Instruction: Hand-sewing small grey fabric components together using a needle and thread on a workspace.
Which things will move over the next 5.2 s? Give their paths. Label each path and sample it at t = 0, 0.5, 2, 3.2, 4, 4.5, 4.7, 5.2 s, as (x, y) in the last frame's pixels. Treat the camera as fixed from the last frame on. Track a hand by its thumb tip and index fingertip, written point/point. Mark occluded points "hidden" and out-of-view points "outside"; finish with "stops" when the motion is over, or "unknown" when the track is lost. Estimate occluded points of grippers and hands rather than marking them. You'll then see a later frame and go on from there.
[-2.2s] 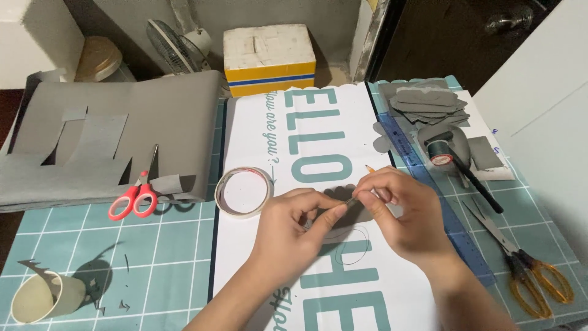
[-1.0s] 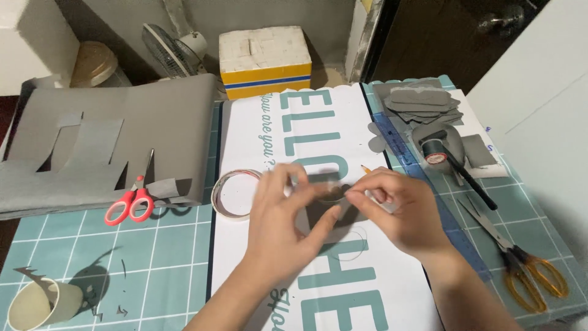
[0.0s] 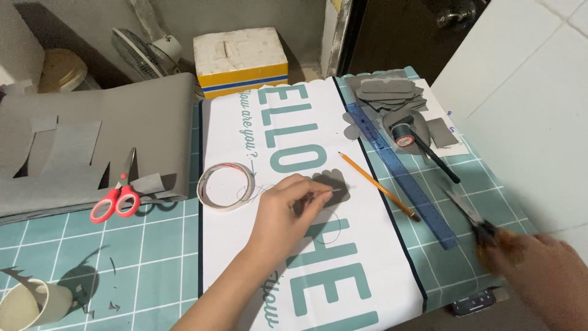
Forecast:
orange-handled scissors: (484, 230) (425, 273) (425, 243) (366, 253) (378, 247) (468, 225) (449, 219) (449, 219)
dark sewing thread: (326, 228) (325, 226) (323, 225) (319, 220) (319, 222) (319, 222) (318, 221) (311, 197)
left hand: (327, 196)/(331, 195) (333, 196)/(334, 193) (331, 196)/(336, 195) (333, 198)/(333, 195) (326, 194)/(328, 191) (306, 176)/(314, 173) (320, 183)/(325, 182) (272, 153)/(285, 156)
right hand: (488, 249)/(500, 240) (409, 285)/(409, 281) (394, 250)/(412, 262) (366, 268)/(366, 290) (371, 264)/(377, 280) (465, 240)/(487, 244) (426, 211)/(432, 204) (333, 190)/(333, 220)

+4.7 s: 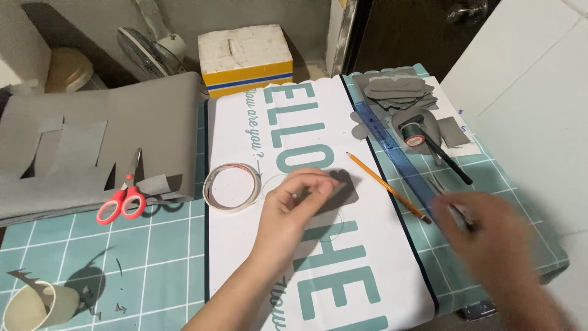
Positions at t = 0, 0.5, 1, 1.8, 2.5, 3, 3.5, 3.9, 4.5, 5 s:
dark sewing thread: (326, 225) (318, 201) (353, 189) (331, 224) (335, 221) (333, 221) (351, 211) (357, 199) (360, 175) (360, 171)
left hand: (328, 187)/(333, 185) (278, 155)/(292, 158) (237, 147)/(243, 147) (242, 147)/(255, 149) (249, 150)/(257, 149) (239, 148)/(245, 146) (221, 141)/(226, 140) (197, 138)/(198, 135) (198, 142)/(199, 138) (255, 160)/(258, 161)
right hand: (437, 214)/(443, 206) (341, 193)/(341, 224) (411, 199)/(412, 224) (358, 211)/(360, 205) (338, 222)/(354, 223) (373, 223)/(376, 224) (426, 223)/(422, 217) (470, 226)/(455, 225) (488, 198)/(487, 202) (538, 164)/(535, 164)

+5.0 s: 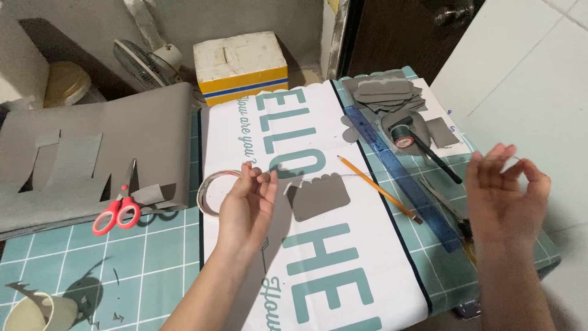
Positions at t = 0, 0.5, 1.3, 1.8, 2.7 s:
dark sewing thread: (349, 175) (343, 175) (352, 219) (365, 231) (356, 224)
left hand: (246, 168)/(249, 168) (239, 166)/(242, 165) (248, 169)/(219, 150) (359, 236)/(360, 221) (382, 294)/(360, 183)
right hand: (522, 163)/(519, 164) (536, 177)/(527, 181) (485, 180)/(486, 194) (386, 226)/(393, 227) (382, 216)/(389, 218)

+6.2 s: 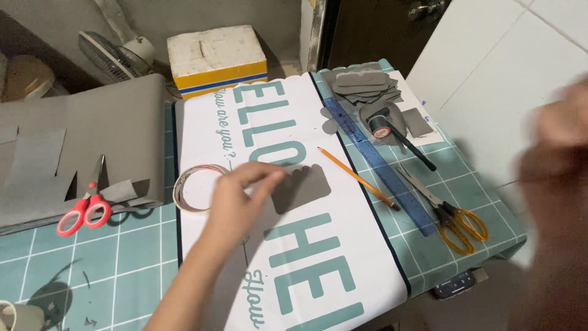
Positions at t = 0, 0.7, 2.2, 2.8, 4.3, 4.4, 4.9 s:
dark sewing thread: (317, 165) (339, 246) (342, 232) (354, 255) (330, 253) (328, 253) (323, 255)
left hand: (278, 175)/(286, 175) (312, 198)/(324, 196) (318, 196)/(319, 180) (357, 233)/(348, 218) (329, 206)/(332, 205) (331, 208)/(333, 204) (335, 213)/(338, 208)
right hand: outside (306, 180)/(308, 182) (371, 209)/(381, 210) (376, 210)/(373, 214) (354, 233)/(352, 231) (349, 227)/(345, 228) (341, 221)/(342, 217)

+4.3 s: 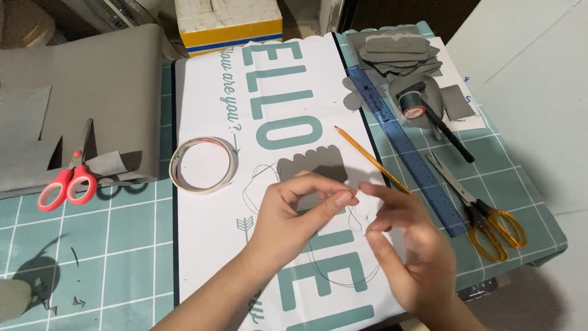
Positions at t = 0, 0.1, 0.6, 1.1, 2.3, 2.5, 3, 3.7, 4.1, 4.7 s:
orange-handled scissors: (478, 212) (478, 212) (478, 212) (478, 212) (437, 205) (430, 203) (398, 272) (417, 253) (484, 212) (484, 217)
dark sewing thread: (345, 253) (342, 253) (336, 253) (336, 244) (338, 252) (336, 253) (335, 250) (333, 249) (334, 246) (337, 250)
left hand: (348, 197)/(351, 196) (350, 200)/(352, 195) (355, 207)/(359, 201) (347, 195)/(349, 197) (361, 226)/(360, 225) (363, 227)/(360, 224) (355, 210)/(350, 208) (352, 206)/(348, 204) (352, 200)/(353, 201) (364, 215)/(363, 215)
right hand: (375, 231)/(372, 228) (368, 223)/(363, 224) (360, 214)/(360, 210) (494, 218)/(495, 212) (375, 230)/(377, 227) (374, 228)/(382, 224) (370, 297)/(382, 292) (393, 264)/(408, 260) (487, 229)/(514, 219) (389, 215)/(385, 212)

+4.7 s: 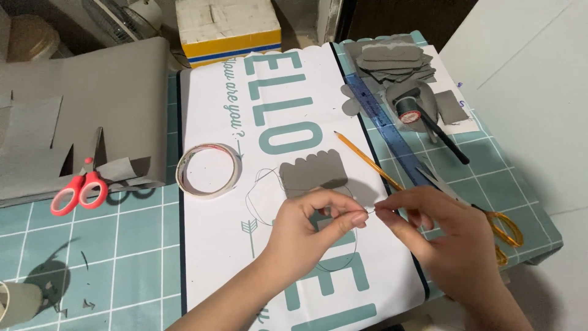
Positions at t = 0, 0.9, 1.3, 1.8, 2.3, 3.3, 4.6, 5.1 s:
left hand: (363, 216)/(361, 216) (364, 221)/(364, 222) (368, 226)/(364, 230) (362, 218)/(365, 219) (354, 206)/(361, 202) (364, 221)/(364, 220) (356, 214)/(353, 210) (355, 213)/(354, 212)
right hand: (387, 216)/(382, 213) (380, 220)/(376, 215) (378, 224)/(373, 221) (392, 204)/(391, 206) (370, 216)/(374, 217) (375, 223)/(375, 221) (368, 202)/(370, 217) (361, 204)/(371, 216)

